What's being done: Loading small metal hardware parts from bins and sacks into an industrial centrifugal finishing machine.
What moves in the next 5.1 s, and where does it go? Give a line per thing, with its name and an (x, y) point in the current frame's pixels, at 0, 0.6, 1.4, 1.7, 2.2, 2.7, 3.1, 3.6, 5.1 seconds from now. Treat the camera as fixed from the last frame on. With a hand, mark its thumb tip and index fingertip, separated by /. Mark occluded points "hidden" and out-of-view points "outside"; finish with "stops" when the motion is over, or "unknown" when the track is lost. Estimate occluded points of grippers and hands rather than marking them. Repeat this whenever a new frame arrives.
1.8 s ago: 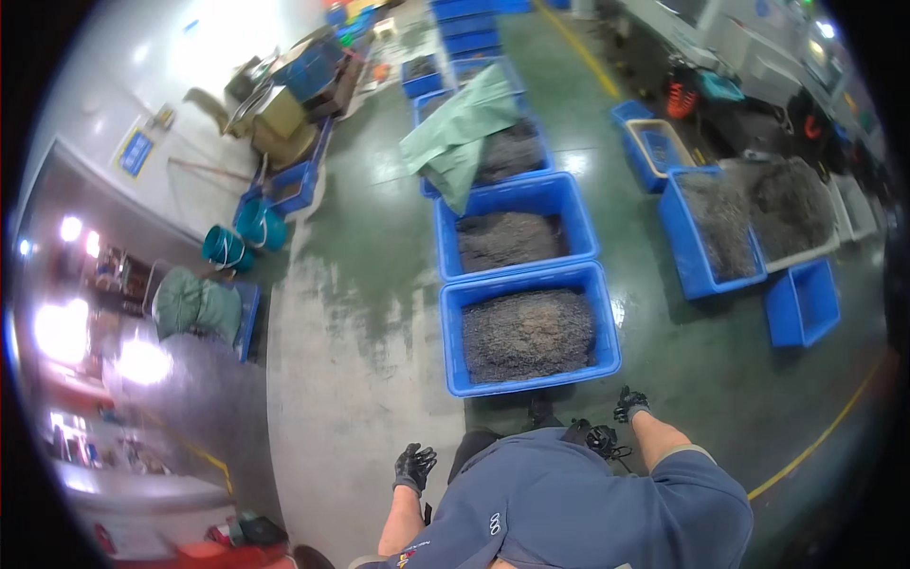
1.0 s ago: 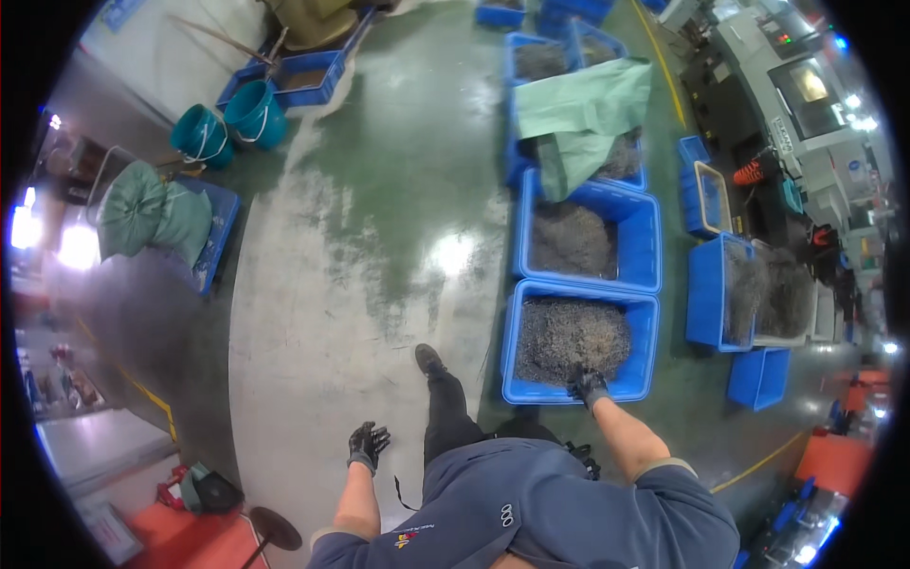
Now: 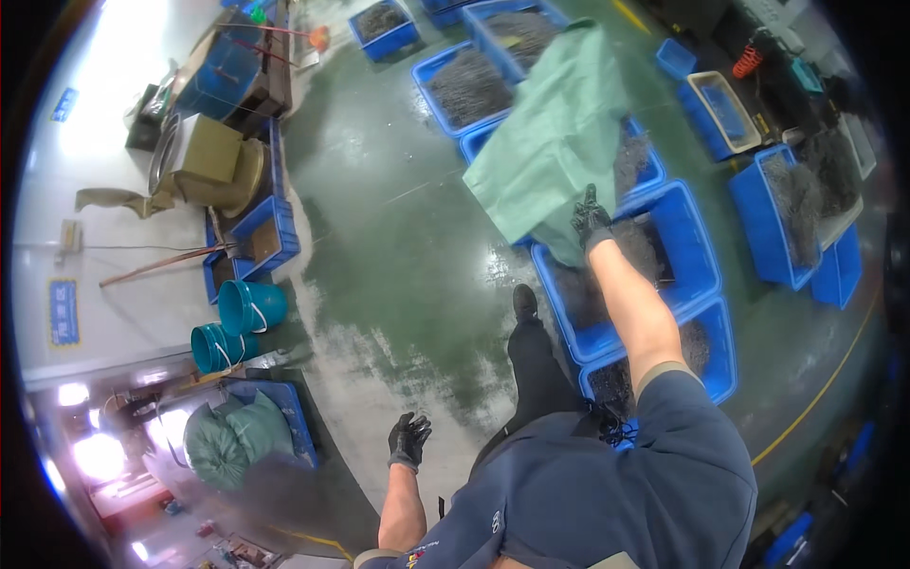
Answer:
green woven sack: (552, 149) (565, 115) (526, 175) (521, 173) (556, 165) (556, 141) (557, 144) (547, 112) (532, 93)
left hand: (404, 417)/(412, 415) (446, 167)/(460, 166) (406, 212)/(410, 209) (440, 220)/(442, 217) (491, 186)/(497, 193) (331, 315)/(350, 318) (298, 255)/(309, 260) (283, 168)/(295, 174) (325, 63)/(332, 73)
right hand: (588, 192)/(569, 200) (615, 98)/(606, 81) (426, 205)/(422, 189) (457, 219)/(441, 203) (565, 150)/(565, 146) (601, 113)/(608, 113) (565, 125)/(581, 132) (552, 79)/(574, 91) (556, 54)/(560, 61)

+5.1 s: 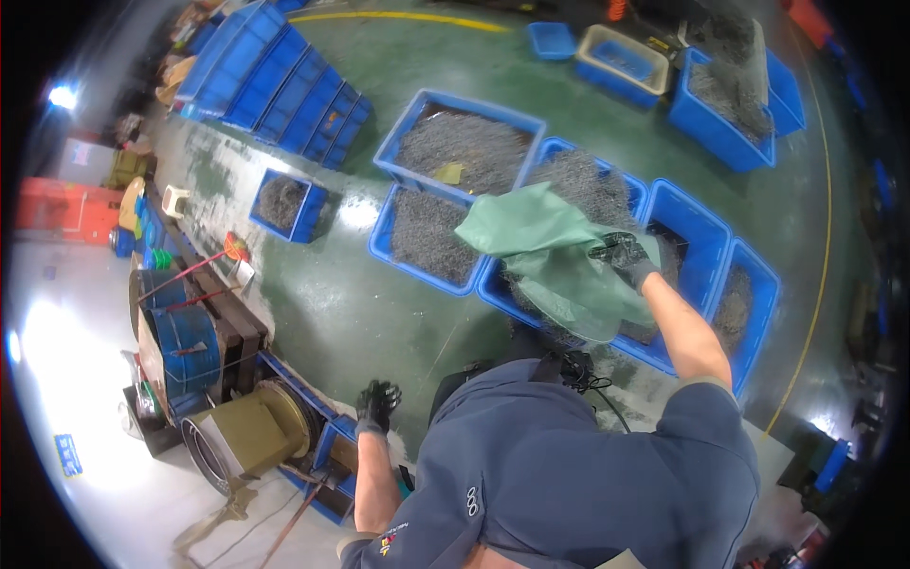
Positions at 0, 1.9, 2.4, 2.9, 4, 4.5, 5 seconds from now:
green woven sack: (557, 259) (347, 440) (250, 397) (277, 384) (216, 280) (230, 304) (211, 315)
left hand: (375, 381)/(387, 380) (291, 430)/(295, 419) (231, 435)/(232, 425) (256, 395)/(256, 385) (209, 294)/(219, 291) (214, 322)/(216, 315) (202, 309)/(202, 299)
right hand: (597, 253)/(596, 249) (336, 441)/(336, 429) (301, 343)/(298, 333) (278, 325)/(267, 297) (217, 265)/(225, 257) (234, 262)/(236, 255) (198, 298)/(198, 283)

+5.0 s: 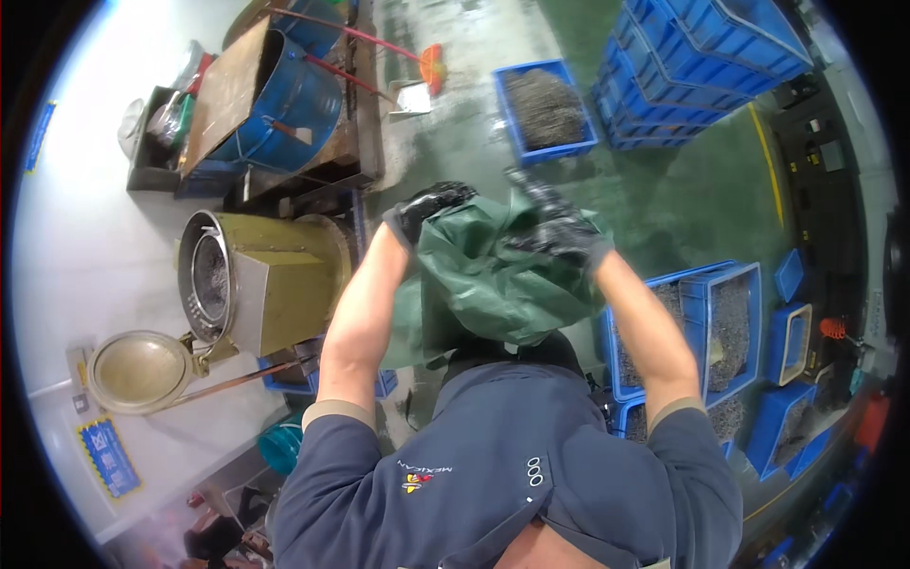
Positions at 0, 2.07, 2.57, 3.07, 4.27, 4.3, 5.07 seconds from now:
green woven sack: (491, 273) (572, 204) (550, 237) (470, 147) (468, 142) (469, 141) (454, 133)
tangled clump of metal shavings: (545, 108) (545, 108) (545, 108) (545, 108) (540, 92) (540, 89) (546, 64)
left hand: (450, 212)/(465, 198) (564, 231)/(568, 220) (423, 180)/(439, 174) (399, 117)/(409, 117) (434, 151)/(439, 151) stops
right hand: (512, 239)/(516, 197) (562, 135)/(552, 113) (658, 223)/(648, 212) (549, 157)/(558, 149) (549, 77)/(556, 72) (549, 75)/(555, 69) (558, 39)/(562, 39)

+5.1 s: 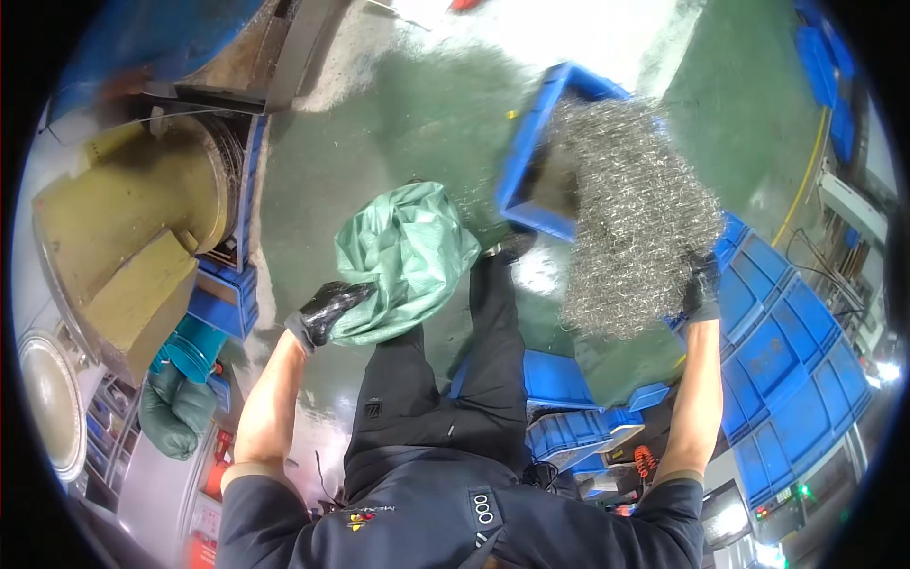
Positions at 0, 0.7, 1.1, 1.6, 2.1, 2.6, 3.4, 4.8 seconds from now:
green woven sack: (405, 260) (402, 267) (410, 256) (449, 270) (490, 464) (537, 519) (464, 557) (470, 516)
tangled clump of metal shavings: (636, 213) (644, 214) (638, 215) (636, 327) (536, 514) (468, 521) (447, 533) (459, 534)
left hand: (358, 305)/(370, 294) (351, 308)/(372, 287) (356, 300)/(380, 284) (354, 292)/(391, 271) (495, 471)/(523, 464) (573, 540)/(582, 535) (487, 567)/(489, 563) (484, 520)/(490, 514)
right hand: (688, 248)/(692, 233) (704, 244)/(697, 238) (700, 246)/(697, 235) (671, 390)/(692, 372) (547, 547)/(557, 531) (473, 548)/(482, 546) (453, 554)/(464, 550) (466, 548)/(483, 548)

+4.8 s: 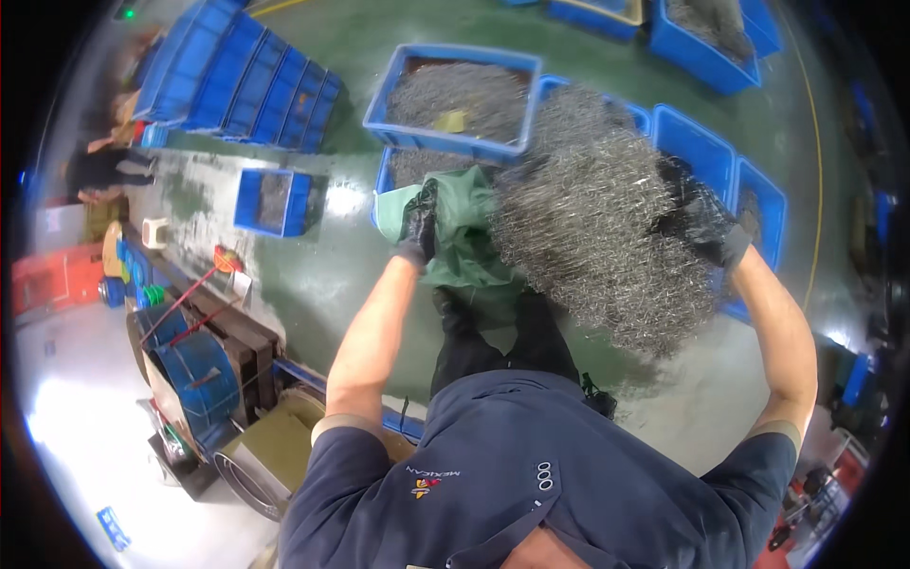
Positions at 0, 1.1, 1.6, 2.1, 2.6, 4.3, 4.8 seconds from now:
green woven sack: (455, 228) (433, 229) (436, 240) (447, 236) (468, 257) (433, 264) (452, 293)
tangled clump of metal shavings: (604, 242) (544, 236) (545, 229) (531, 236) (540, 216) (490, 224) (490, 227)
left hand: (427, 198)/(430, 186) (491, 195)/(494, 176) (498, 217)/(479, 191) (466, 280)/(456, 273) (533, 277)/(532, 275) (472, 275)/(474, 267) (504, 274)/(506, 267)
right hand: (656, 222)/(655, 156) (539, 217)/(524, 195) (490, 203)/(475, 189) (507, 196)/(486, 179) (497, 180)/(481, 167) (455, 231)/(442, 224) (458, 253)/(448, 236)

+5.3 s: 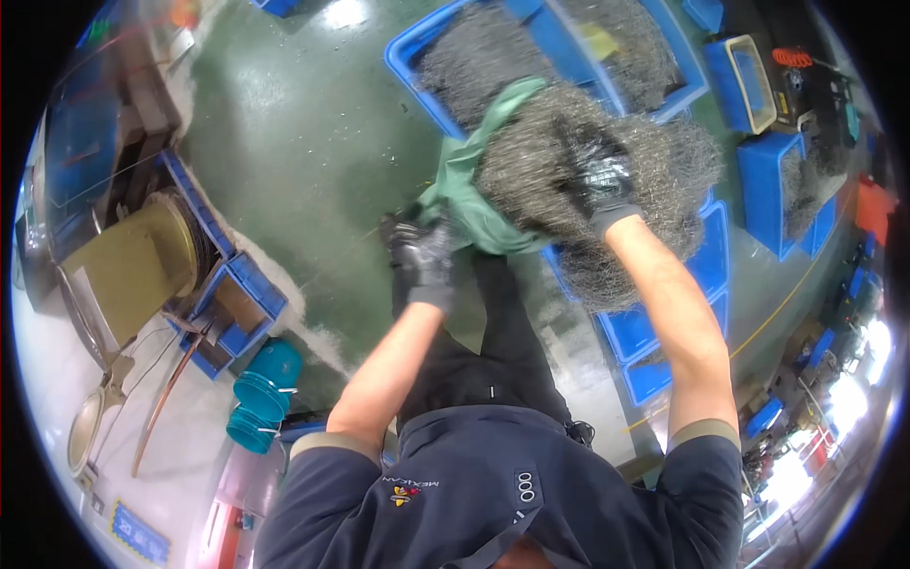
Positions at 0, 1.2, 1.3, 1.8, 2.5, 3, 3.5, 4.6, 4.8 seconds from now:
green woven sack: (462, 185) (548, 191) (547, 188) (491, 186) (506, 203) (467, 179) (345, 132) (349, 166) (346, 171)
tangled clump of metal shavings: (576, 185) (617, 212) (619, 205) (602, 179) (580, 189) (480, 209) (458, 171) (398, 236) (399, 233)
left hand: (456, 232)/(454, 211) (551, 149)/(531, 135) (531, 106)/(510, 108) (550, 89)/(520, 91) (511, 114)/(501, 116) (497, 127)/(512, 127) (323, 136)/(331, 124) (327, 210)/(326, 207) (349, 201)/(346, 198)
right hand: (561, 173)/(563, 120) (654, 239)/(678, 218) (636, 243)/(658, 226) (613, 179)/(619, 148) (578, 225)/(591, 203) (464, 217)/(462, 198) (438, 219)/(434, 194) (365, 277)/(368, 272) (371, 273)/(373, 265)

